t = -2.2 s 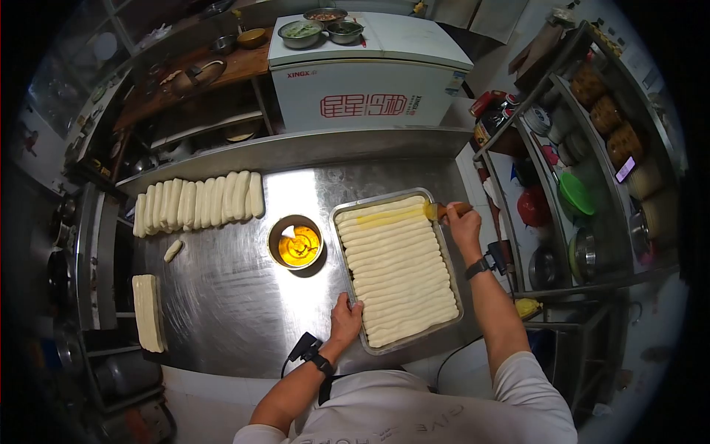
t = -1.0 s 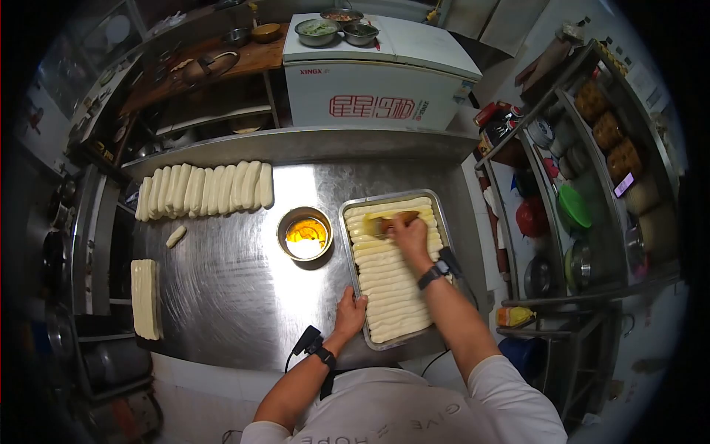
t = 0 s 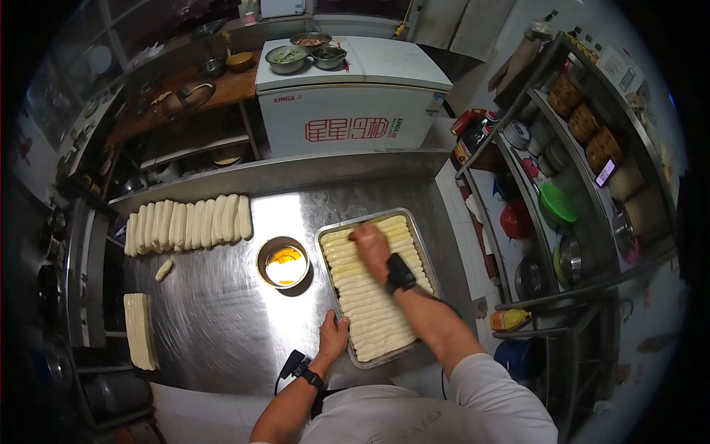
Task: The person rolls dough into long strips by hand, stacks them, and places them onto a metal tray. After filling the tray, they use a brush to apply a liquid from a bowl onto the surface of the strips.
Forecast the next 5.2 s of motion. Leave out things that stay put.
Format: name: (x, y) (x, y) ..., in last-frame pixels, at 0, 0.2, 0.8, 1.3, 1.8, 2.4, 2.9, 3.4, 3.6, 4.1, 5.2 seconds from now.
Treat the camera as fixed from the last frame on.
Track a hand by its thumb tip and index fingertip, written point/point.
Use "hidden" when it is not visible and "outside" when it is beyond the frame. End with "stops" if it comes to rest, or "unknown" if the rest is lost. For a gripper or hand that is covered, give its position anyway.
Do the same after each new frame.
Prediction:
wooden-handled pastry brush: (357, 232) (328, 243) (397, 241) (412, 245) (366, 285) (363, 297) (427, 283) (288, 259) (285, 259) (308, 268) (408, 303)
right hand: (356, 237)/(352, 236) (325, 250)/(324, 249) (393, 248)/(390, 247) (413, 242)/(414, 241) (367, 283)/(367, 284) (358, 314)/(355, 312) (429, 277)/(429, 279) (283, 252)/(288, 254) (279, 255)/(284, 257) (310, 259)/(309, 261) (412, 295)/(411, 298)

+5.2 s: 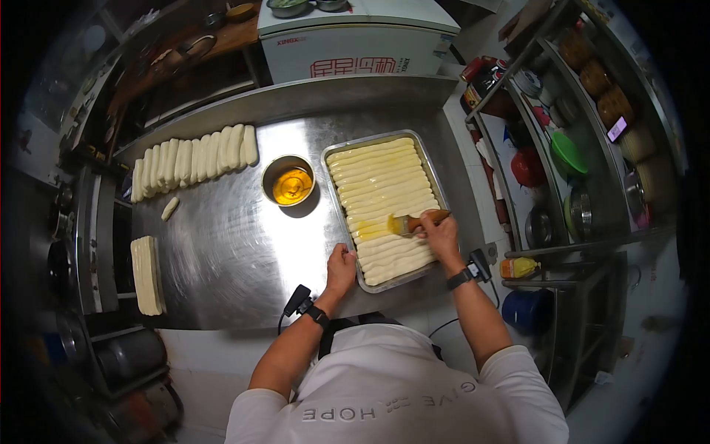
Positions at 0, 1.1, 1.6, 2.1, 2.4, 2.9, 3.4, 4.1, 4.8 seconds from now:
wooden-handled pastry brush: (417, 222) (464, 238) (384, 273) (428, 256) (369, 274) (461, 234) (444, 205) (412, 205) (417, 186)
right hand: (421, 214)/(420, 218) (467, 235)/(466, 237) (385, 271)/(387, 271) (422, 267)/(421, 265) (371, 280)/(373, 278) (463, 234)/(464, 231) (445, 201)/(445, 204) (413, 201)/(414, 205) (417, 183)/(418, 184)

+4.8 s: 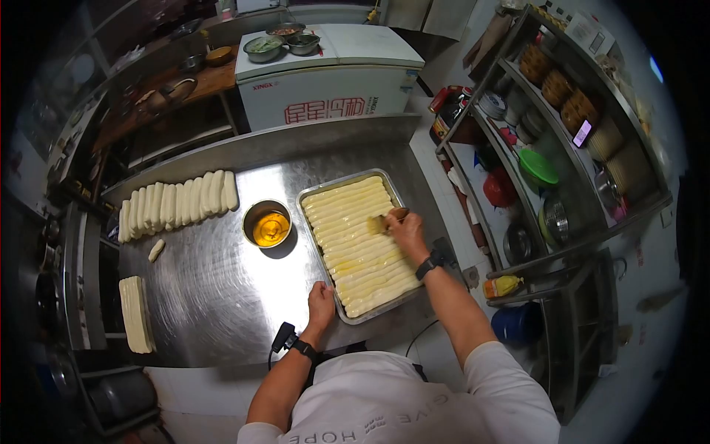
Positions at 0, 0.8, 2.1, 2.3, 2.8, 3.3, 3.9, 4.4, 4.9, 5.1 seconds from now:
wooden-handled pastry brush: (387, 221) (372, 229) (369, 280) (365, 291) (390, 282) (421, 270) (374, 299) (428, 248) (336, 269) (393, 237)
right hand: (386, 218)/(388, 219) (371, 229)/(372, 225) (369, 274)/(368, 277) (367, 286)/(366, 288) (385, 275)/(389, 281) (420, 264)/(422, 268) (374, 303)/(374, 300) (427, 247)/(429, 245) (339, 272)/(339, 268) (393, 233)/(394, 233)

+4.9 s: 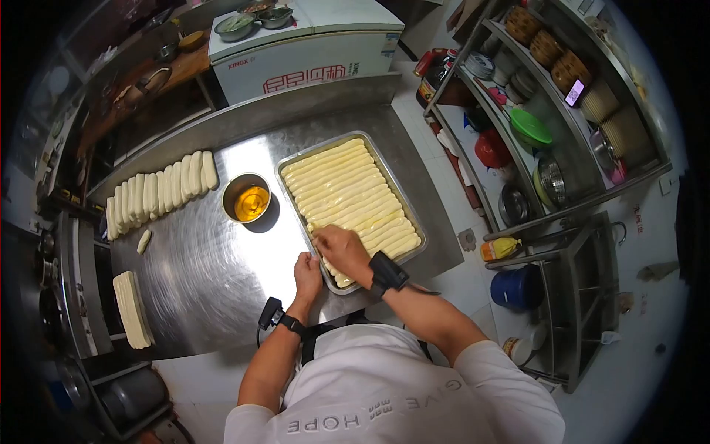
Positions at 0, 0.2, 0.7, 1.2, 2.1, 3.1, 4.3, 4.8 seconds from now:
wooden-handled pastry brush: (318, 238) (378, 200) (351, 213) (367, 180) (361, 151) (305, 161) (348, 195) (344, 202)
right hand: (322, 240)/(322, 237) (377, 195)/(379, 196) (349, 223)/(345, 223) (369, 173)/(371, 175) (365, 157)/(361, 151) (314, 171)/(303, 167) (350, 189)/(348, 194) (343, 207)/(342, 203)

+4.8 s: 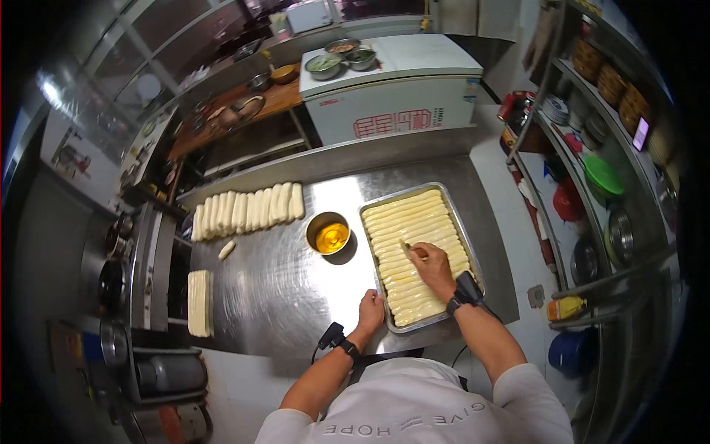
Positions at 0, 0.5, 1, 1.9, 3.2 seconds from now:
wooden-handled pastry brush: (413, 250) (357, 227) (336, 236) stops
metal tray of dough strips: (419, 255) (418, 255) (418, 255) (425, 234) (420, 214)
left hand: (380, 294)/(379, 296) (379, 300)/(377, 298) (332, 320)/(331, 317) (324, 329)/(321, 325) (299, 367)/(296, 364)
right hand: (412, 254)/(411, 251) (360, 219)/(359, 222) (389, 260)/(392, 254) (422, 292)/(421, 291) (357, 268)/(359, 270)

